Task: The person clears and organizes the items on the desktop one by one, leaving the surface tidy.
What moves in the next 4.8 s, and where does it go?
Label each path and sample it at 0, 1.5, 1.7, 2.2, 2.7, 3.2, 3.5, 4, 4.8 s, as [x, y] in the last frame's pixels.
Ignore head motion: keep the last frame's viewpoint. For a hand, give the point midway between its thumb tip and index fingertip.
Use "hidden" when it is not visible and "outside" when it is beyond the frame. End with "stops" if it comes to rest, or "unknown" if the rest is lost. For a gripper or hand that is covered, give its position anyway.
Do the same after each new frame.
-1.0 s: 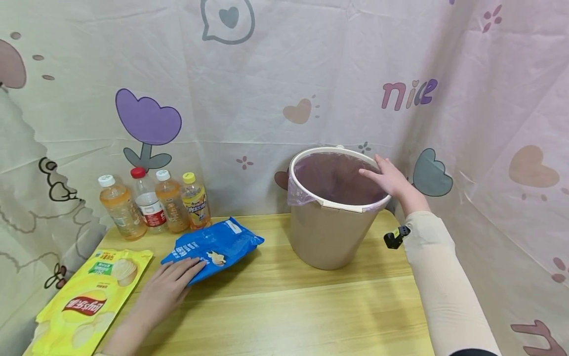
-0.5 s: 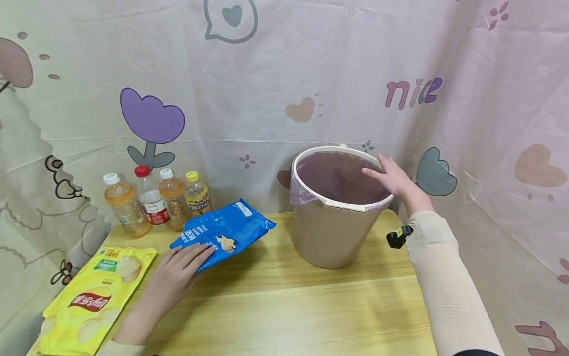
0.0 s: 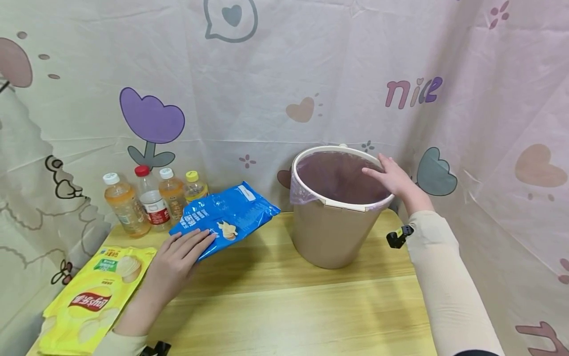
blue snack bag: [224, 219] [226, 175] [233, 168] [258, 164] [278, 167] [293, 172] [298, 174] [309, 176] [318, 179]
left hand: [201, 250] [200, 209] [207, 203] [230, 195] [252, 192] [264, 190] [268, 187] [280, 184] [299, 183]

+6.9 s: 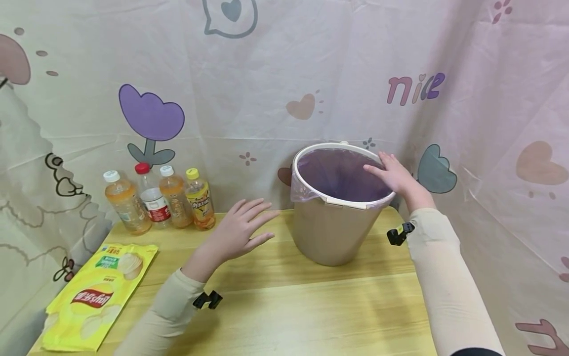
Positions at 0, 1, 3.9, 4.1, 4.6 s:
left hand: [269, 226] [196, 259] unknown

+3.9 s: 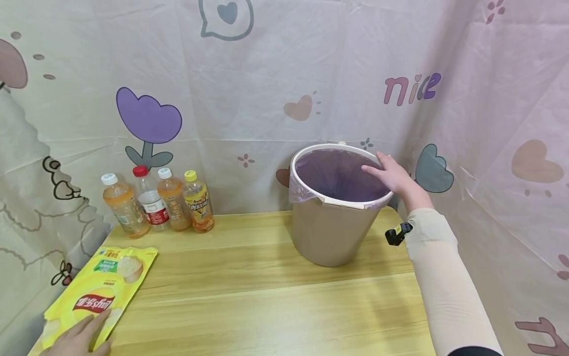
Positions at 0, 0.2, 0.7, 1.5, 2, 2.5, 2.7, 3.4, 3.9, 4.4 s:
yellow Lay's chip bag: [98, 298] [99, 296] [102, 291] [105, 286] [106, 279] [111, 271] [118, 268] [140, 258] [157, 247] [178, 235]

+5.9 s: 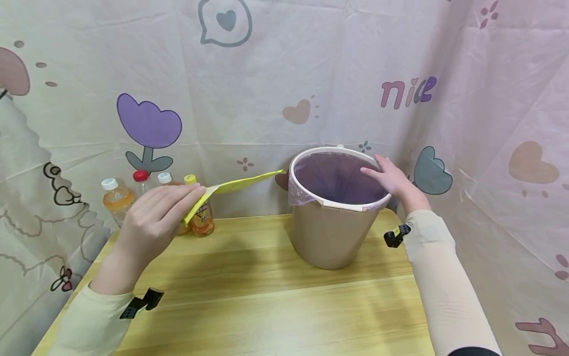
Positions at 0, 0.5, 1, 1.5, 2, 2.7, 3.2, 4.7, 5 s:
yellow Lay's chip bag: [222, 187] [246, 169] [264, 166] [274, 178] [289, 183] [305, 179] [315, 179] [330, 194] [321, 196]
left hand: [187, 196] [213, 178] [235, 174] [259, 192] [277, 201] [295, 198] [305, 198] [325, 195] [325, 193]

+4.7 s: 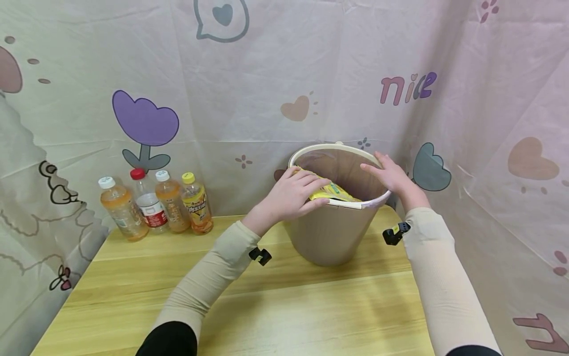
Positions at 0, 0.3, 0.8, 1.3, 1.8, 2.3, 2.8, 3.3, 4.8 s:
left hand: [324, 193] [324, 191] [315, 196] [295, 202] [270, 207] [238, 207] [208, 207] [189, 206] [183, 188]

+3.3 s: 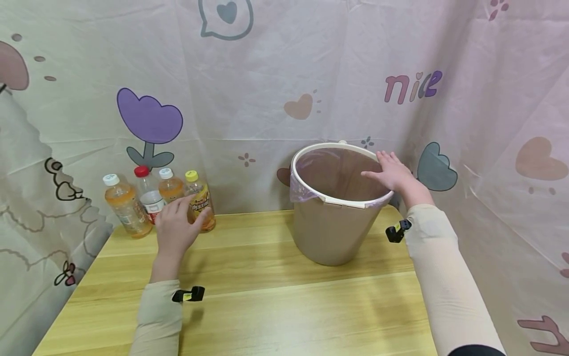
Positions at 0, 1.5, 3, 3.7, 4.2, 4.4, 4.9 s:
yellow-capped drink bottle: [199, 202] [200, 202] [213, 204] [231, 196] [240, 189] [243, 185] [251, 175]
left hand: [192, 204] [186, 186] [205, 191] [223, 185] [234, 180] [237, 178] [237, 171]

